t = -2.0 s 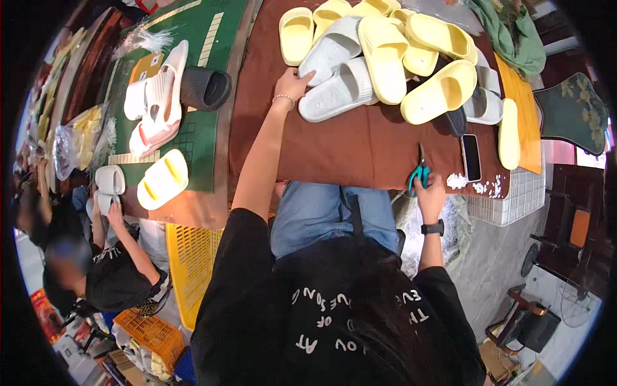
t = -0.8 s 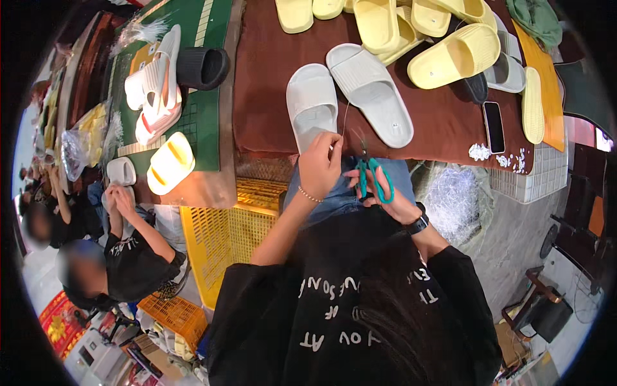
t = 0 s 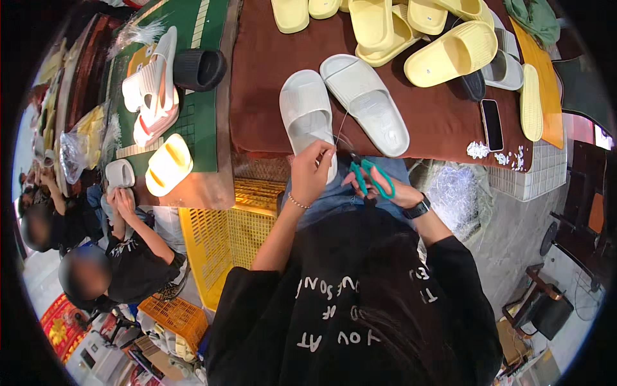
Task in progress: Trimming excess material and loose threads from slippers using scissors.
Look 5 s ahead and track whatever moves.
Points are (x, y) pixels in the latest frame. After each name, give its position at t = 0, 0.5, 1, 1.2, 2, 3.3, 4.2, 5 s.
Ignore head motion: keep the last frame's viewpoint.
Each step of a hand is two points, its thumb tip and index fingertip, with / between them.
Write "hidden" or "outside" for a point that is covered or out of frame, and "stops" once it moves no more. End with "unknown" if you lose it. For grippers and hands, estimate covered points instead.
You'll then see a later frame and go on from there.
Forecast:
teal-handled scissors: (364, 172) (425, 145) (425, 105) (423, 113) stops
light gray slipper: (364, 103) (364, 103) (364, 103) (364, 103) (356, 115) (354, 120) (359, 118) (359, 118)
left hand: (331, 151)/(331, 151) (349, 173)/(346, 174) (394, 197)/(392, 202) (381, 166)/(382, 174) (376, 160)/(377, 169) (369, 168)/(368, 181) stops
right hand: (374, 166)/(351, 183) (427, 140)/(410, 145) (424, 114)/(432, 102) (399, 167)/(386, 157) (435, 179)/(442, 170) (375, 161)/(377, 150) (376, 159)/(380, 151) (399, 163)/(402, 159)

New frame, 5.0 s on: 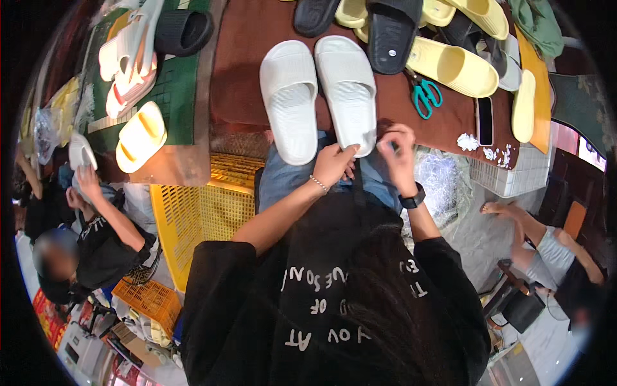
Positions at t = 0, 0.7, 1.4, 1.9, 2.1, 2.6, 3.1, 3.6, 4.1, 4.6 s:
light gray slipper: (289, 100) (289, 100) (289, 100) (289, 100) (289, 100) (286, 83) (120, 86) (103, 118) (111, 119) (111, 119)
light gray slipper: (347, 95) (352, 103) (333, 173) (338, 152) (329, 151) (316, 149) (152, 115) (107, 115) (115, 114) (115, 114)
light gray slipper: hidden hidden hidden hidden hidden outside outside outside outside (271, 96)
light gray slipper: hidden hidden hidden hidden hidden (441, 37) (441, 37) (401, 79) (405, 101) (337, 96)
left hand: (355, 147)/(352, 158) (358, 156)/(353, 170) (287, 126)/(288, 142) (265, 142)/(253, 130) (260, 141)/(246, 128) (301, 149)/(301, 142) (188, 127)/(188, 111) (116, 103)/(127, 112) outside/(323, 15) (303, 157)/(320, 161)
right hand: (386, 144)/(389, 141) (457, 142)/(461, 157) (393, 174)/(385, 168) (385, 181)/(379, 176) (377, 180)/(372, 174) (345, 184)/(339, 175) (337, 137)/(327, 113) (408, 94)/(459, 93) (418, 110)/(453, 94) (370, 109)/(385, 73)

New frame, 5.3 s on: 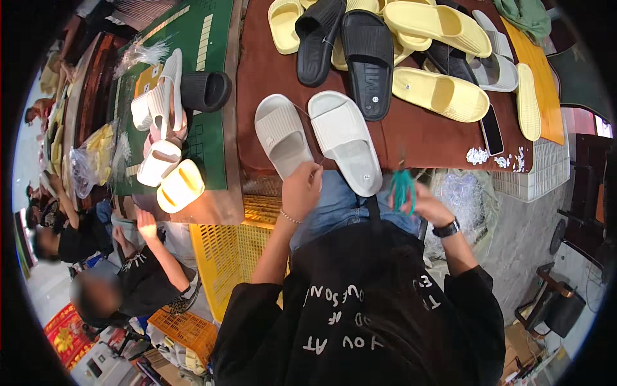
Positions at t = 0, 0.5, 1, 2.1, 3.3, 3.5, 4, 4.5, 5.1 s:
teal-handled scissors: (402, 183) (343, 190) (415, 130) (409, 128) stops
left hand: (322, 172)/(318, 172) (311, 172)/(309, 170) (326, 176)/(326, 177) (351, 174)/(345, 175) (349, 174)/(348, 170) stops
right hand: (402, 200)/(396, 189) (349, 188)/(335, 204) (412, 143)/(413, 135) (457, 235)/(463, 231) (368, 188)/(365, 176) (363, 183)/(364, 174) (365, 188)/(366, 178) (364, 181)/(367, 174) (456, 166)/(449, 158)

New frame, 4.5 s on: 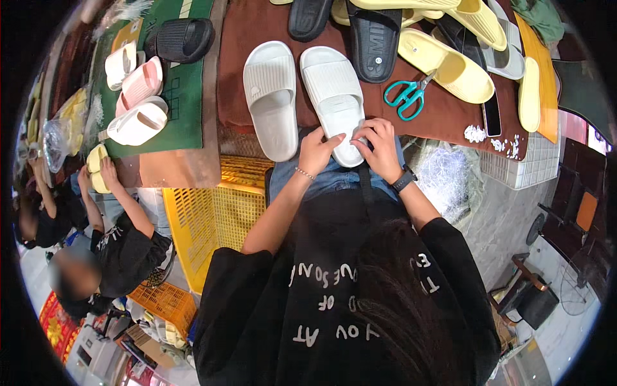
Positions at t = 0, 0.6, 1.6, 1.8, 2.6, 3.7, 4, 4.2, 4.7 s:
light gray slipper: (271, 100) (271, 100) (271, 100) (271, 100) (277, 76) (140, 62) (138, 73) stops
light gray slipper: (334, 103) (330, 103) (336, 151) (338, 161) (317, 112) (147, 64) (143, 72) stops
left hand: (341, 137)/(339, 130) (338, 135)/(336, 132) (311, 165)/(315, 166) (292, 153)/(296, 160) (312, 143)/(318, 144) (145, 86)/(153, 83) (146, 86)/(151, 86) (145, 92)/(150, 92) (174, 95)/(172, 93)
right hand: (355, 144)/(359, 137) (454, 140)/(447, 132) (410, 122)/(404, 112) (390, 123)/(383, 117) (357, 140)/(351, 141) (447, 180)/(444, 179) (443, 185)/(440, 184) (442, 185)/(438, 185) (447, 155)/(447, 151)

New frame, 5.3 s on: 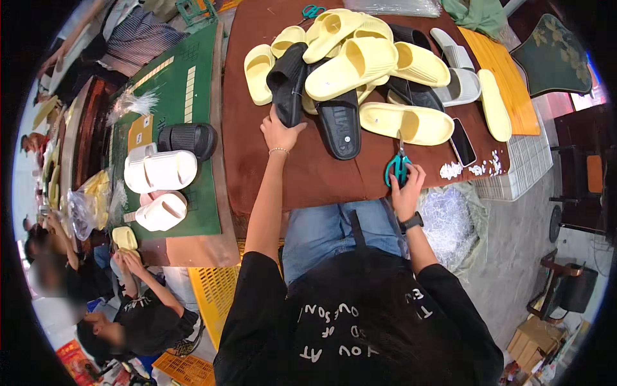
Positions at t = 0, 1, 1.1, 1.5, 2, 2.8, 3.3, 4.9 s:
teal-handled scissors: (399, 165) (351, 206) (337, 202) (396, 160) (387, 148) stops
black slipper: (287, 83) (279, 174) (244, 175) stops
black slipper: (339, 118) (323, 134) (322, 136) (322, 136) (322, 136) (321, 138) (312, 163) (322, 187)
left hand: (304, 124)/(274, 106) (307, 184)/(306, 180) (306, 189)/(305, 184) (334, 230)/(335, 233) (350, 208)/(355, 214) (301, 176)/(291, 164) (311, 190)/(318, 188) (325, 206)/(337, 202)
right hand: (394, 176)/(406, 166) (355, 200)/(335, 211) (341, 194)/(323, 208) (392, 158)/(386, 157) (363, 221)/(352, 222) (351, 170)/(371, 139) (340, 194)/(347, 179) (341, 221)/(346, 212)

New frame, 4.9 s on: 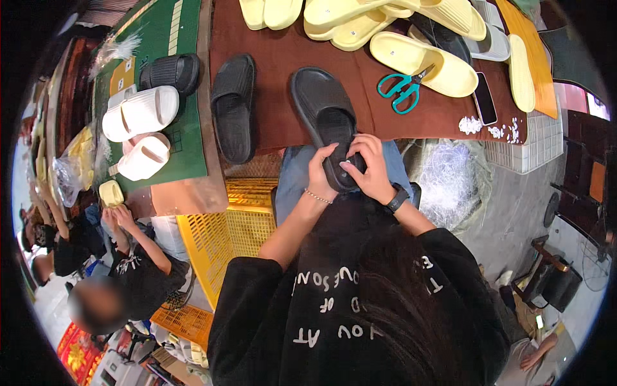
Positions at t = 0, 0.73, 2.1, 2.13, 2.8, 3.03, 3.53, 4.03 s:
black slipper: (326, 124) (304, 112) (315, 118) (316, 118) (306, 122) (309, 128) (354, 150) (331, 139)
left hand: (328, 146)/(341, 142) (332, 159)/(348, 141) (312, 139)/(334, 133) (313, 140)/(334, 134) (305, 134)/(325, 124) (306, 142)/(329, 130) (311, 175)/(330, 169) (226, 148)/(254, 155)
right hand: (345, 165)/(351, 155) (348, 166)/(356, 157) (339, 160)/(348, 153) (340, 161)/(349, 154) (471, 128)/(468, 129) (460, 118)/(468, 131) (395, 125)/(395, 104) (397, 141)/(391, 141)

